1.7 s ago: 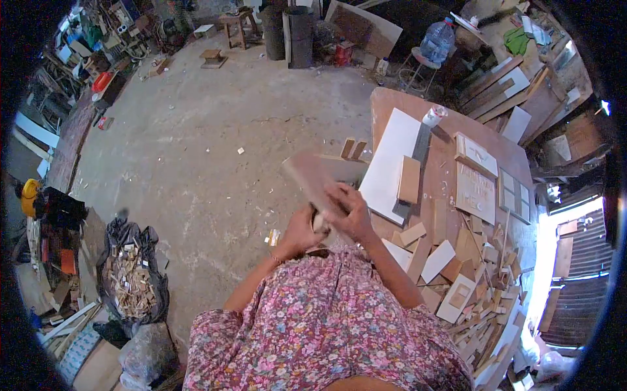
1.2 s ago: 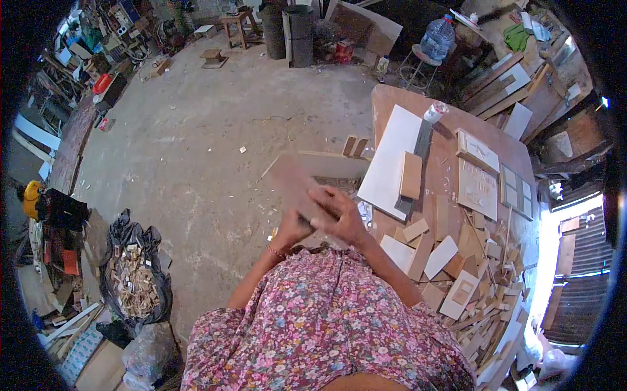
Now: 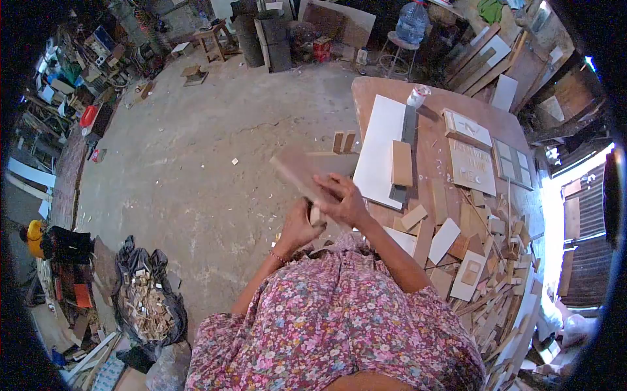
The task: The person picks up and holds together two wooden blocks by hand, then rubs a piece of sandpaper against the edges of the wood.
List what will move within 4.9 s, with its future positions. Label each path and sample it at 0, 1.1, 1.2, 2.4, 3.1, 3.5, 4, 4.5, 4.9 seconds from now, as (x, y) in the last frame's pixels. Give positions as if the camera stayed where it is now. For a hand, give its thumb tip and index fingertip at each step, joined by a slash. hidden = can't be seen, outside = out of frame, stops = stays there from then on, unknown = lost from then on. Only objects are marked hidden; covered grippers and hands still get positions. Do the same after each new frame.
flat sanding board with reddish sandpaper: (310, 179) (300, 191) (313, 169) (303, 176) (304, 188) (300, 191) (290, 203) stops
left hand: (322, 222)/(314, 200) (321, 222)/(313, 205) (323, 226)/(315, 208) (322, 226)/(319, 212) (323, 231)/(322, 212) (327, 232)/(320, 209) (321, 233)/(313, 211) (321, 234)/(313, 214) (318, 231)/(308, 207)
right hand: (318, 209)/(318, 181) (313, 220)/(312, 190) (318, 203)/(320, 176) (315, 211)/(314, 183) (317, 216)/(317, 188) (313, 214)/(313, 188) (304, 226)/(303, 196) (308, 221)/(306, 194) (302, 224)/(300, 197)

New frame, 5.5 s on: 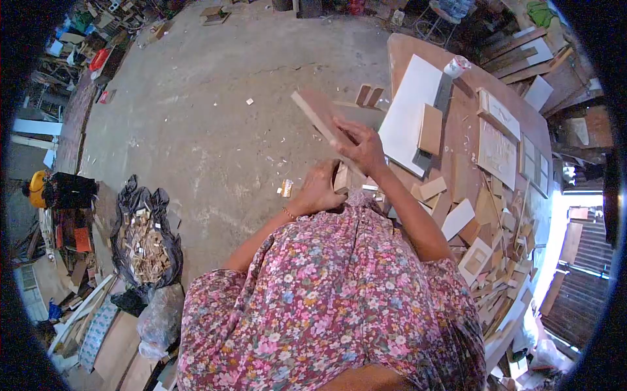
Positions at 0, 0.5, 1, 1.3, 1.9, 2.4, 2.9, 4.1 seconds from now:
flat sanding board with reddish sandpaper: (328, 124) (326, 118) (322, 128) (329, 122) (327, 125) (315, 139) (307, 148) (323, 131)
right hand: (331, 149)/(335, 124) (332, 146)/(335, 122) (327, 153)/(333, 127) (333, 150)/(338, 125) (332, 152)/(338, 128) (327, 161)/(334, 134) (323, 166)/(328, 136) (331, 154)/(335, 130)

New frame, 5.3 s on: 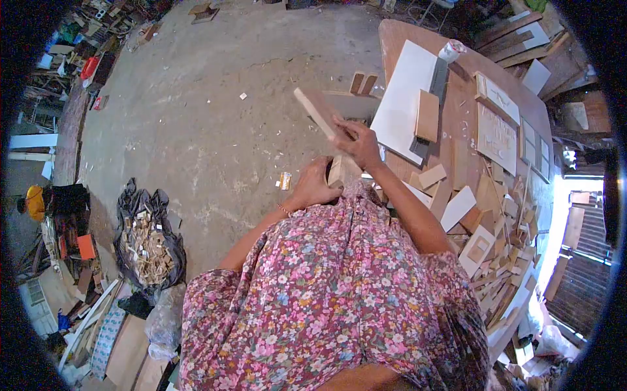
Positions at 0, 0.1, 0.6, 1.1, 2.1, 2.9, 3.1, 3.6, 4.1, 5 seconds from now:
flat sanding board with reddish sandpaper: (324, 118) (320, 121) (309, 133) (303, 140) (315, 122) (309, 127) (344, 108) (349, 117) (339, 120) (340, 119)
small wooden blocks held together: (337, 171) (334, 172) (328, 172) (330, 171) (332, 170) (332, 176) (344, 164) (322, 152) (309, 145) (325, 145)
left hand: (338, 184)/(331, 158) (337, 184)/(330, 159) (335, 178)/(329, 154) (331, 168)/(323, 154) (335, 178)/(328, 156) (337, 187)/(335, 161) (345, 182)/(344, 145) (303, 128)/(322, 123) (299, 143)/(306, 136) (318, 145)/(326, 145)
right hand: (328, 149)/(332, 123) (326, 149)/(331, 125) (323, 154)/(328, 128) (315, 164)/(321, 134) (325, 149)/(331, 123) (322, 158)/(326, 127) (343, 124)/(352, 105) (354, 117)/(346, 117) (356, 111)/(334, 114) (324, 135)/(340, 111)

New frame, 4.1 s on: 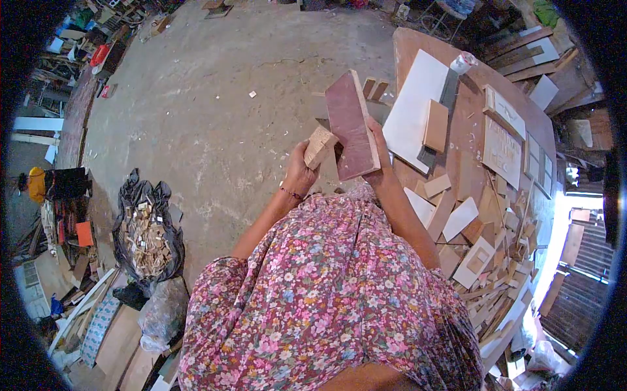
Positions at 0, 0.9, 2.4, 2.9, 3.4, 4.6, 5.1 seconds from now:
flat sanding board with reddish sandpaper: (352, 125) (352, 124) (344, 137) (325, 151) (331, 151) (338, 144) (330, 154)
small wooden blocks held together: (319, 148) (335, 149) (345, 177) hidden hidden hidden hidden
left hand: (310, 144)/(317, 138) (328, 148)/(336, 149) (350, 182)/(345, 154) (348, 177)/(344, 156) (347, 173)/(344, 153) (352, 184)/(349, 158) (351, 188)/(350, 163)
right hand: (369, 117)/(347, 118) (336, 138)/(352, 115) (341, 164)/(346, 135) (331, 176)/(334, 144) (334, 177)/(338, 147) (342, 168)/(346, 140) (338, 179)/(340, 148)

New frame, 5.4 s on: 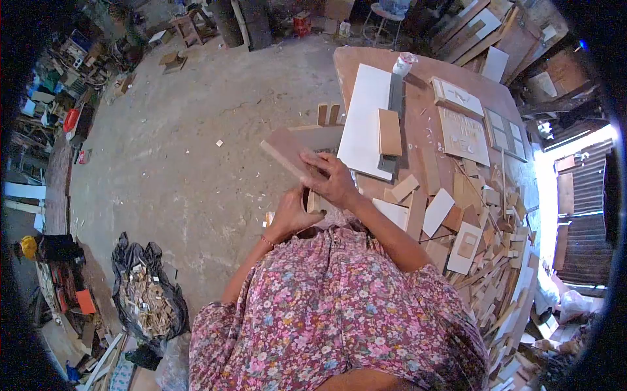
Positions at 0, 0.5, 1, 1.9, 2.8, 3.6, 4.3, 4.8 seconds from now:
flat sanding board with reddish sandpaper: (299, 161) (295, 168) (282, 182) (285, 180) (282, 185) (286, 183) (296, 169) (295, 161)
left hand: (321, 211)/(312, 193) (319, 213)/(310, 189) (312, 213)/(304, 188) (308, 201)/(300, 185) (307, 198)/(300, 182) (314, 206)/(306, 188) (318, 212)/(307, 193) (317, 214)/(306, 188)
right hand: (304, 185)/(304, 160) (301, 192)/(303, 164) (296, 203)/(295, 176) (297, 198)/(298, 171) (293, 206)/(292, 179) (296, 200)/(295, 173) (301, 192)/(299, 167) (299, 183)/(301, 161)

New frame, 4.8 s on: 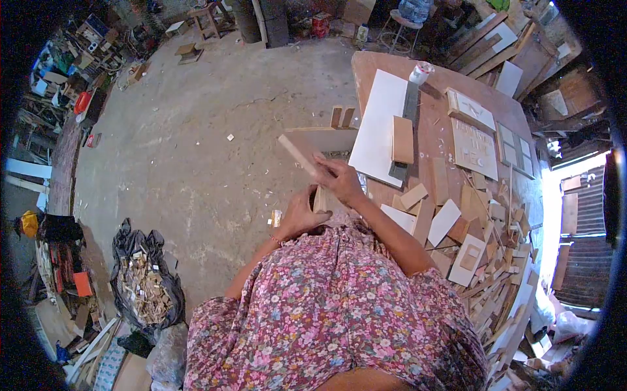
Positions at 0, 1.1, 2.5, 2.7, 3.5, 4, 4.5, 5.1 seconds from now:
flat sanding board with reddish sandpaper: (311, 160) (296, 184) (298, 183) (309, 158) (299, 170) (306, 158) (307, 154) (295, 170)
left hand: (327, 214)/(318, 188) (322, 206)/(317, 185) (318, 200)/(310, 183) (326, 211)/(317, 188) (323, 202)/(315, 184) (327, 204)/(317, 181) (327, 206)/(318, 181) (323, 198)/(313, 180)
right hand: (313, 182)/(316, 161) (305, 204)/(306, 177) (303, 201)/(304, 174) (312, 181)/(315, 161) (307, 189)/(308, 164) (308, 178)/(312, 156) (309, 176)/(313, 154) (304, 186)/(306, 163)

